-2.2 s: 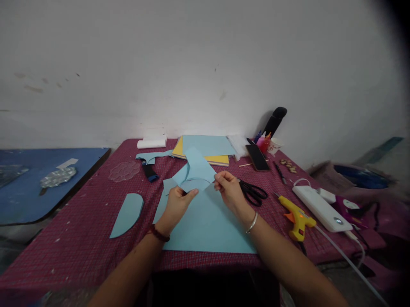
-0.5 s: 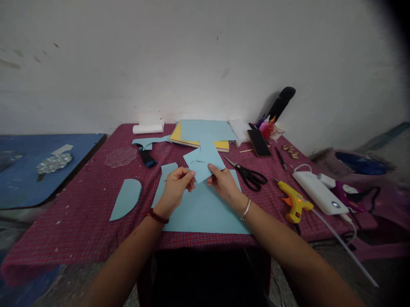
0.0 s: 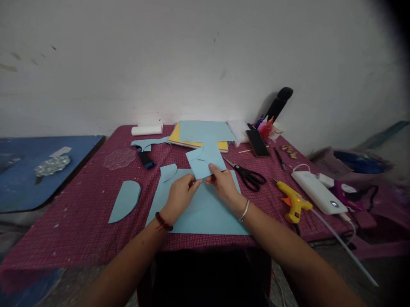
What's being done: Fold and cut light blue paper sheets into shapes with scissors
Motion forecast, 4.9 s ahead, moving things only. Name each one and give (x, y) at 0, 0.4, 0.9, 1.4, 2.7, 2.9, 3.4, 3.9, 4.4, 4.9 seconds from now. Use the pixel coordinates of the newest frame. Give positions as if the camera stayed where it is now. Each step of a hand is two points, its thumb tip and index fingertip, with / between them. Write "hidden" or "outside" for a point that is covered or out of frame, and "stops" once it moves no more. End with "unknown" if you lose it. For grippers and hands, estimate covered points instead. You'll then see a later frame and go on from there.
black-handled scissors: (245, 174) (245, 174) (245, 174) (245, 174) (222, 195) (218, 194) (219, 197) (218, 196) (219, 198) (221, 198)
folded light blue paper piece: (204, 163) (204, 162) (204, 161) (198, 164) (158, 150) (159, 153) (177, 160) (183, 164) stops
left hand: (201, 182)/(194, 188) (199, 180)/(194, 190) (197, 177)/(197, 189) (197, 175)/(197, 174) (161, 161)/(155, 156) (157, 160)/(151, 154) (177, 167)/(176, 161) (185, 170)/(184, 165) (186, 171)/(184, 168) (185, 171)/(183, 163)
right hand: (209, 164)/(209, 167) (209, 164)/(208, 167) (211, 163)/(208, 170) (204, 168)/(202, 177) (228, 202)/(214, 187) (224, 211)/(210, 189) (221, 210)/(206, 185) (220, 206)/(207, 185) (222, 208)/(208, 185) (220, 206)/(210, 187)

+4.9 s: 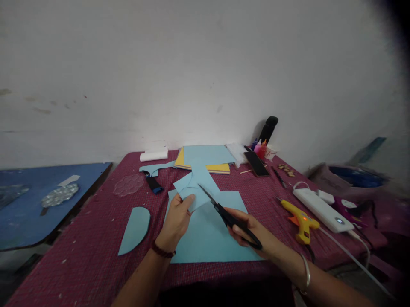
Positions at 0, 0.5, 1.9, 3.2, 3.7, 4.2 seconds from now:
black-handled scissors: (231, 219) (233, 221) (236, 226) (243, 234) (246, 235) (256, 240)
folded light blue paper piece: (194, 190) (196, 192) (206, 203) (210, 214) (209, 219) (215, 228)
left hand: (195, 195)/(193, 187) (199, 198)/(197, 193) (211, 208)/(209, 207) (212, 219)/(211, 219) (212, 223)/(212, 220) (217, 227)/(216, 227)
right hand: (232, 228)/(219, 209) (234, 231)/(222, 212) (240, 238)/(224, 216) (248, 248)/(233, 226) (254, 252)/(237, 230) (275, 258)/(244, 234)

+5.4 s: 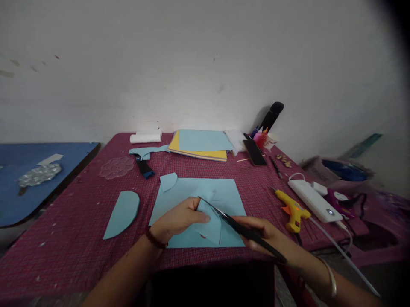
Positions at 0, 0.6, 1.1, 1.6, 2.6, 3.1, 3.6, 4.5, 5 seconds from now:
black-handled scissors: (241, 228) (244, 230) (239, 228) (223, 194) (240, 194) stops
folded light blue paper piece: (209, 223) (208, 228) (207, 229) (202, 196) (202, 197) (202, 191) (202, 189) (202, 195) (203, 195)
left hand: (212, 224)/(213, 220) (211, 229)/(214, 224) (210, 228)/(213, 224) (190, 198)/(201, 195) (198, 189)/(197, 198) (195, 186)/(191, 180) (193, 187)/(193, 190) (193, 189)/(194, 194) (196, 193)/(195, 180)
right hand: (245, 247)/(228, 221) (246, 248)/(229, 221) (244, 248)/(227, 223) (234, 201)/(223, 189) (208, 194)/(208, 195) (208, 191)/(210, 194) (208, 189)/(211, 193) (212, 195)/(210, 195) (209, 194)/(209, 194)

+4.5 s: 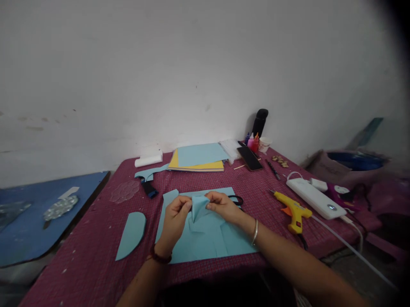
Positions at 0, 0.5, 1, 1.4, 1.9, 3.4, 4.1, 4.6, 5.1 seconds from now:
black-handled scissors: (236, 200) (236, 200) (236, 200) (236, 200) (218, 205) (204, 221) (207, 221) (208, 220) (215, 218)
folded light blue paper piece: (199, 206) (199, 206) (200, 204) (198, 204) (176, 197) (182, 202) (184, 203) (184, 203) (188, 210)
left hand: (190, 202)/(192, 207) (193, 206)/(190, 194) (199, 203)/(196, 205) (201, 204)/(200, 200) (177, 195)/(173, 195) (185, 201)/(182, 198) (188, 202)/(184, 199) (188, 203)/(184, 200) (190, 210)/(188, 204)
right hand: (207, 205)/(207, 206) (205, 205)/(206, 205) (205, 201)/(209, 201) (204, 197)/(206, 199) (233, 210)/(221, 202) (214, 232)/(200, 206) (211, 232)/(202, 207) (210, 230)/(204, 208) (223, 243)/(211, 206)

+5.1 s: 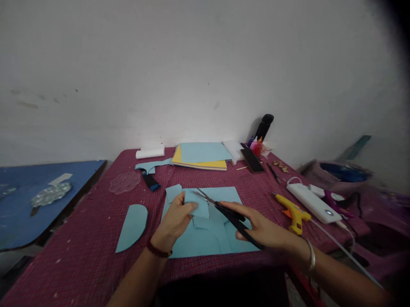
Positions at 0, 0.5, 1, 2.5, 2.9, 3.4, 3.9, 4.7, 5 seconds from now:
black-handled scissors: (229, 214) (232, 215) (234, 215) (240, 220) (240, 220) (238, 190) (250, 196) stops
folded light blue paper piece: (197, 205) (202, 210) (203, 211) (208, 218) (208, 219) (198, 200) (202, 196) (204, 189) (201, 189)
left hand: (200, 205)/(197, 199) (206, 211)/(203, 203) (205, 211)/(204, 203) (207, 224)/(219, 220) (206, 224)/(219, 219) (200, 203)/(197, 198) (202, 196)/(197, 198) (196, 192)/(194, 192) (199, 195)/(196, 194)
right hand: (234, 239)/(220, 203) (233, 237)/(220, 205) (233, 235)/(221, 206) (243, 241)/(226, 209) (243, 238)/(226, 210) (244, 200)/(235, 188) (222, 189)/(215, 187) (208, 190)/(210, 193) (206, 193)/(207, 193)

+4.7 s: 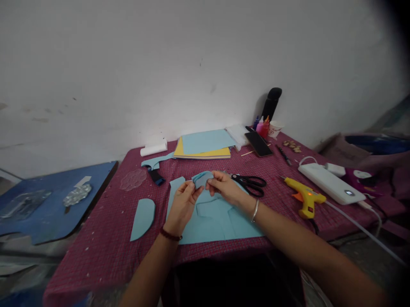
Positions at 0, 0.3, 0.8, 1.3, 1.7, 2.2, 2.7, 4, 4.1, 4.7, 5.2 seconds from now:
folded light blue paper piece: (202, 180) (200, 180) (197, 189) (195, 185) (156, 177) (152, 188) (138, 209) (138, 216) stops
T-shaped light blue paper offcut: (217, 211) (217, 211) (217, 211) (217, 211) (217, 211) (217, 211) (217, 211) (213, 208) (211, 206) (180, 184) (203, 193)
small light blue paper offcut: hidden hidden hidden hidden (210, 188) (210, 190) (208, 183) (173, 180) (164, 177) (145, 185) (180, 185)
left hand: (194, 183)/(193, 184) (198, 185)/(196, 185) (195, 184)/(193, 184) (192, 185)/(189, 186) (153, 179)/(148, 182) (142, 191)/(138, 193) (132, 207)/(131, 201) (173, 176)/(168, 176) (164, 175)/(158, 174) (146, 177)/(148, 181) (185, 174)/(187, 172)
right hand: (207, 180)/(210, 183) (205, 184)/(207, 183) (203, 193)/(199, 189) (207, 187)/(207, 188) (212, 175)/(213, 180) (210, 179)/(212, 183) (216, 182)/(211, 176) (224, 219)/(218, 203) (224, 217)/(221, 206) (187, 178)/(189, 180) (206, 190)/(208, 193)

